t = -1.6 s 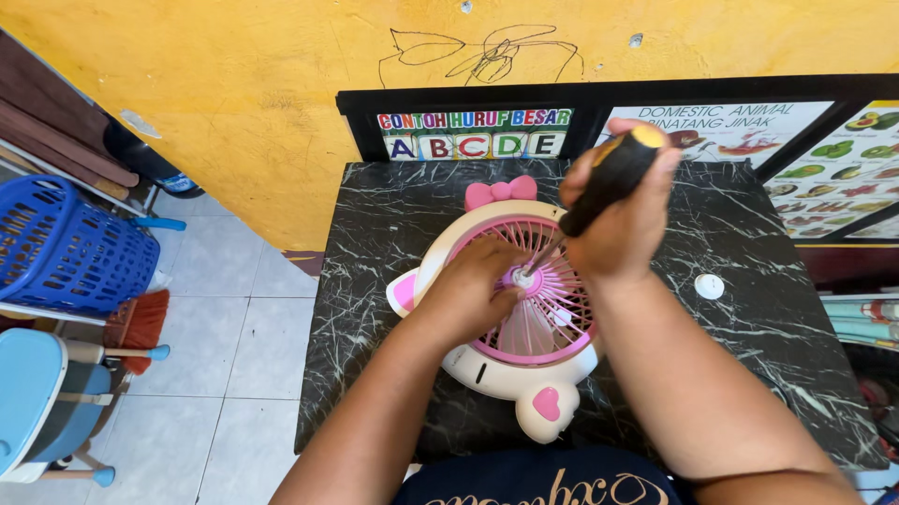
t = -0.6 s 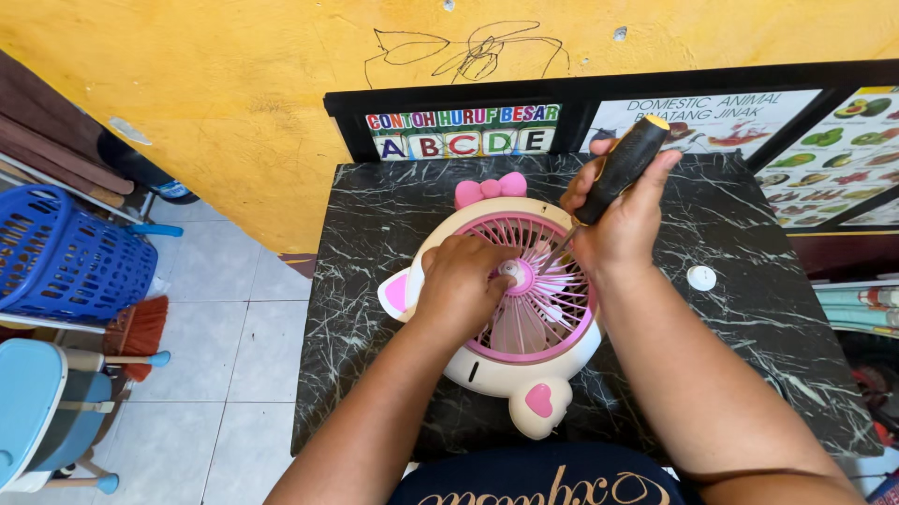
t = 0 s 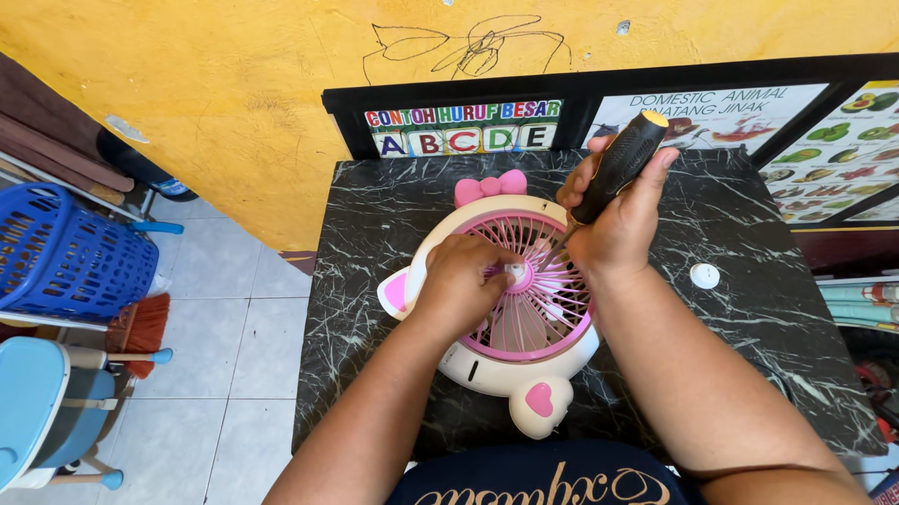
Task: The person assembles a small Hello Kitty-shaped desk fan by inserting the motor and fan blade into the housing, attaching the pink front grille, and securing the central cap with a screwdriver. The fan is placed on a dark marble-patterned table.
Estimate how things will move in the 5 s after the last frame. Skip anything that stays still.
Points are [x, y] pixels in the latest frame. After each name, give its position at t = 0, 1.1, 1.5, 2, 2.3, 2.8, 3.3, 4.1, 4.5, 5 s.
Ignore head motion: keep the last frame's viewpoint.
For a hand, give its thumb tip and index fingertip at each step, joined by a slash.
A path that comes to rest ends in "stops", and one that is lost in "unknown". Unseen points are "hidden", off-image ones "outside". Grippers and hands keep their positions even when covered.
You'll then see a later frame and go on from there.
black and yellow screwdriver: [604, 188] [598, 193] [599, 197] [606, 225] [597, 198] [552, 192] [548, 179] [559, 182] [547, 190] [542, 189]
right hand: [681, 154]/[598, 149] [668, 169]/[594, 159] [658, 187]/[599, 164] [657, 227]/[624, 188] [650, 209]/[613, 166] [593, 194]/[550, 160] [580, 174]/[548, 152] [596, 181]/[558, 145] [580, 189]/[546, 160] [524, 203]/[555, 160]

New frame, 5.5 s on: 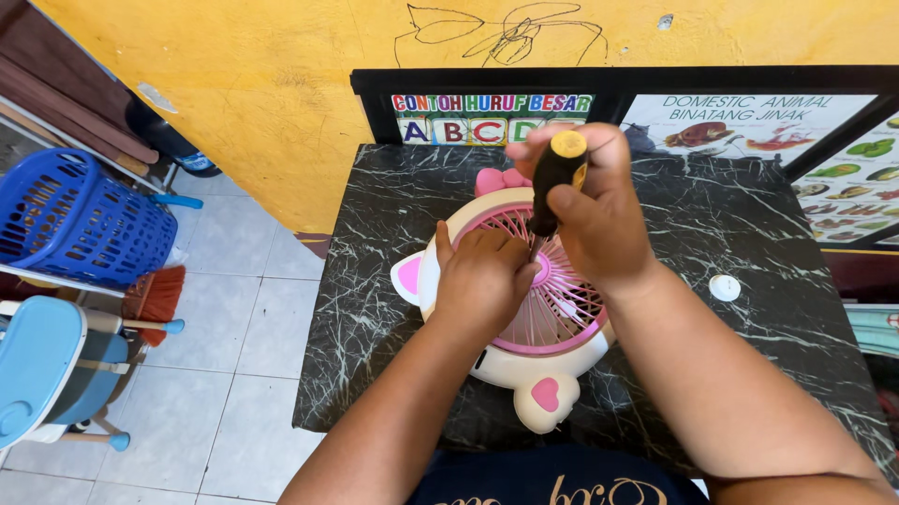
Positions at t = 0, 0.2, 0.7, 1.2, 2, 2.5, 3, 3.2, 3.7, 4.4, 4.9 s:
black and yellow screwdriver: [553, 189] [553, 191] [564, 193] [566, 204] [522, 221] [520, 219] [542, 216] [531, 218] [536, 213] [536, 210] [544, 206]
left hand: [535, 272]/[524, 258] [534, 270]/[526, 255] [538, 274]/[527, 262] [538, 278]/[531, 263] [537, 282]/[523, 272] [521, 281]/[522, 269] [521, 282]/[523, 271] [522, 283]/[522, 272] [507, 280]/[520, 267] [520, 274]/[529, 258] [523, 280]/[528, 260]
right hand: [569, 191]/[558, 148] [586, 186]/[558, 132] [574, 187]/[581, 135] [543, 206]/[581, 143] [515, 215]/[524, 163] [526, 208]/[507, 166] [552, 195]/[560, 144] [531, 211]/[544, 158] [562, 188]/[528, 155] [543, 205]/[541, 167] [530, 209]/[564, 157]

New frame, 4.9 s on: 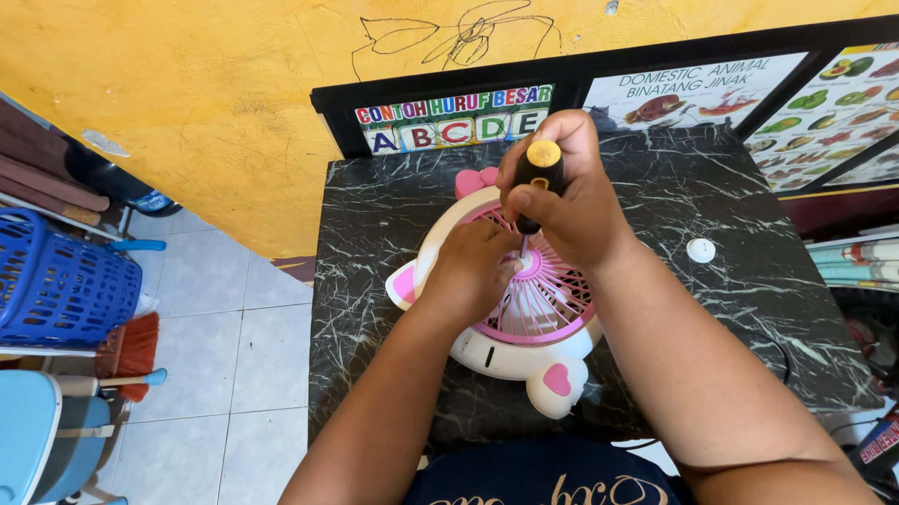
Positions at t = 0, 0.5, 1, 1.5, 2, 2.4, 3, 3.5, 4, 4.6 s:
black and yellow screwdriver: [534, 192] [529, 202] [550, 173] [560, 191] [531, 190] [550, 192] [545, 188] [541, 193] [534, 198] [548, 206]
left hand: [518, 267]/[520, 247] [514, 271]/[517, 247] [521, 271]/[524, 246] [513, 274]/[525, 250] [520, 274]/[520, 255] [519, 273]/[526, 251] [541, 251]/[531, 213] [544, 238]/[554, 210] [537, 239]/[526, 211] [520, 226]/[537, 207]
right hand: [522, 196]/[545, 143] [507, 215]/[522, 158] [581, 132]/[542, 109] [547, 177]/[563, 137] [535, 165]/[516, 135] [558, 170]/[548, 127] [546, 177]/[546, 138] [574, 179]/[552, 137] [535, 191]/[537, 146] [570, 199]/[553, 164]

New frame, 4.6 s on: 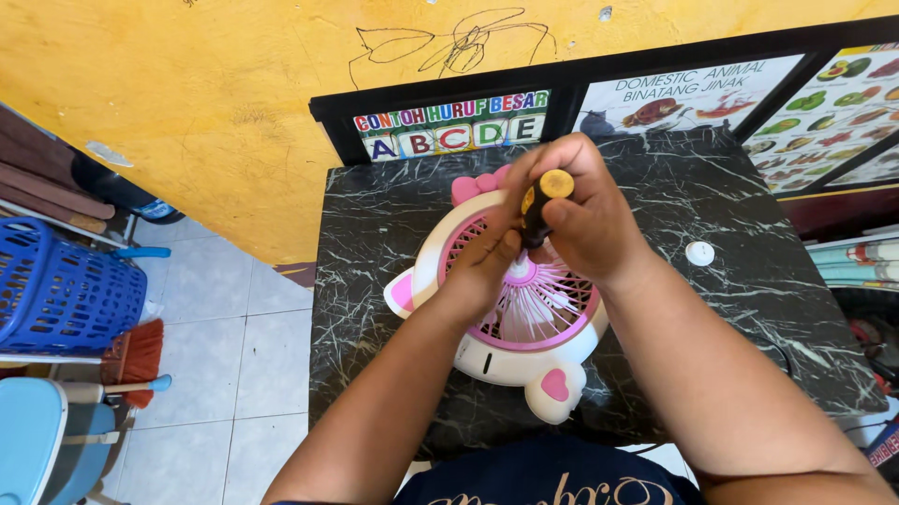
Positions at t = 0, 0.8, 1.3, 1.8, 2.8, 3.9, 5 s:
black and yellow screwdriver: [539, 213] [536, 194] [540, 190] [528, 189] [528, 195] [540, 215] [542, 212]
left hand: [514, 233]/[531, 213] [526, 226]/[542, 219] [534, 241]/[528, 216] [519, 235]/[531, 214] [528, 241]/[521, 200] [526, 242]/[535, 217] [510, 229]/[532, 231]
right hand: [557, 207]/[541, 172] [557, 181]/[546, 134] [526, 196]/[565, 148] [546, 189]/[540, 140] [557, 194]/[525, 148] [552, 215]/[557, 168] [535, 221]/[554, 166]

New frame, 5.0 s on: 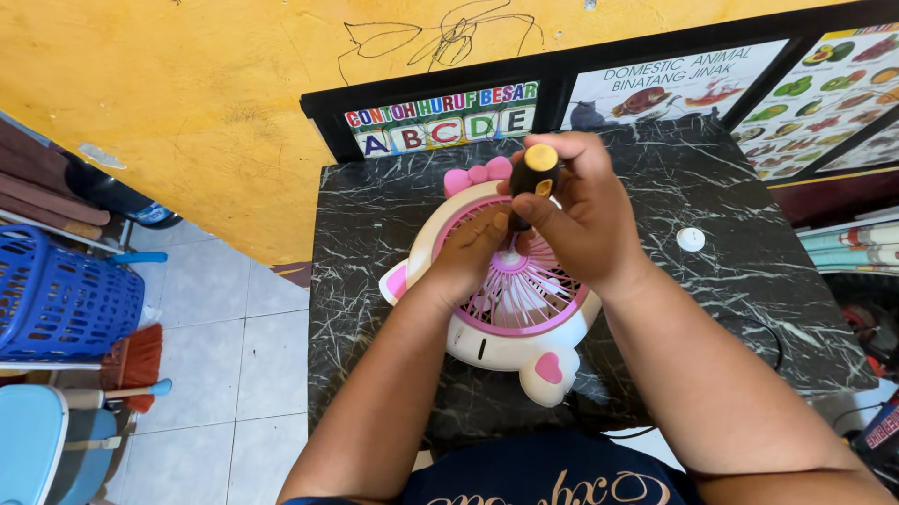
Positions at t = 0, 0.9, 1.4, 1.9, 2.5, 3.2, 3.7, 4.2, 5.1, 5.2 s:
black and yellow screwdriver: [528, 194] [717, 217] [635, 251] [617, 222] stops
small round white cap: [690, 240] [690, 240] [690, 240] [690, 240] [677, 220] [504, 243] stops
left hand: [501, 217]/[523, 219] [646, 319]/[646, 272] [638, 366]/[653, 304] [652, 359]/[658, 303] [651, 360]/[664, 307] [514, 287]/[476, 231] [516, 286]/[474, 229] [521, 290]/[472, 233] stops
right hand: [521, 203]/[538, 149] [711, 252]/[758, 242] [628, 289]/[645, 260] [658, 255]/[662, 242] [672, 231]/[676, 205] [518, 253]/[493, 229] [526, 248]/[492, 236] [500, 260]/[497, 227] [540, 246]/[515, 230] [540, 248]/[499, 224]

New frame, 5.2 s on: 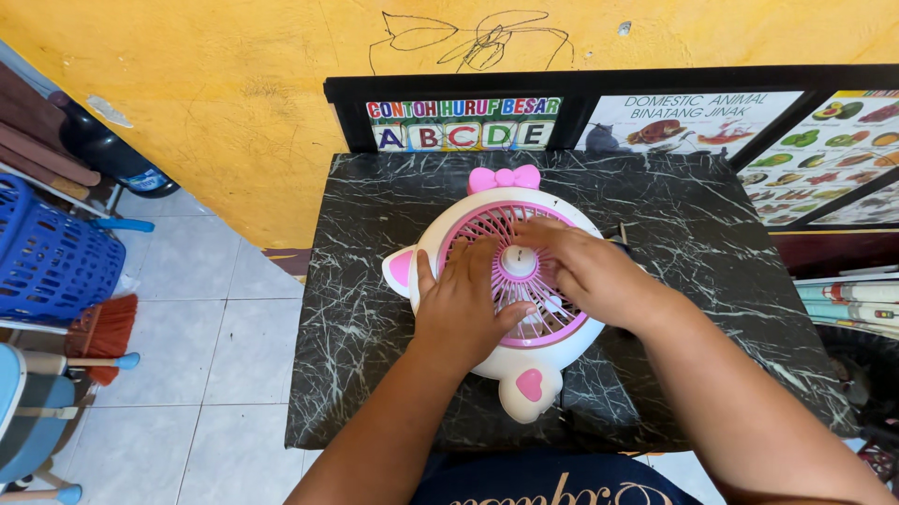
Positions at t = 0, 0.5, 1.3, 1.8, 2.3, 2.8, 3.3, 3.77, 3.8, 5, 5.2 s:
left hand: [531, 313]/[490, 242] [531, 315]/[487, 243] [532, 320]/[484, 234] stops
right hand: [556, 270]/[517, 241] [530, 260]/[506, 234] [531, 263]/[510, 247] [543, 273]/[506, 259] [525, 284]/[509, 262] [510, 282]/[520, 253] [533, 282]/[505, 262] [533, 287]/[504, 259] [537, 286]/[505, 259] [516, 284]/[515, 257] [512, 281]/[521, 264]

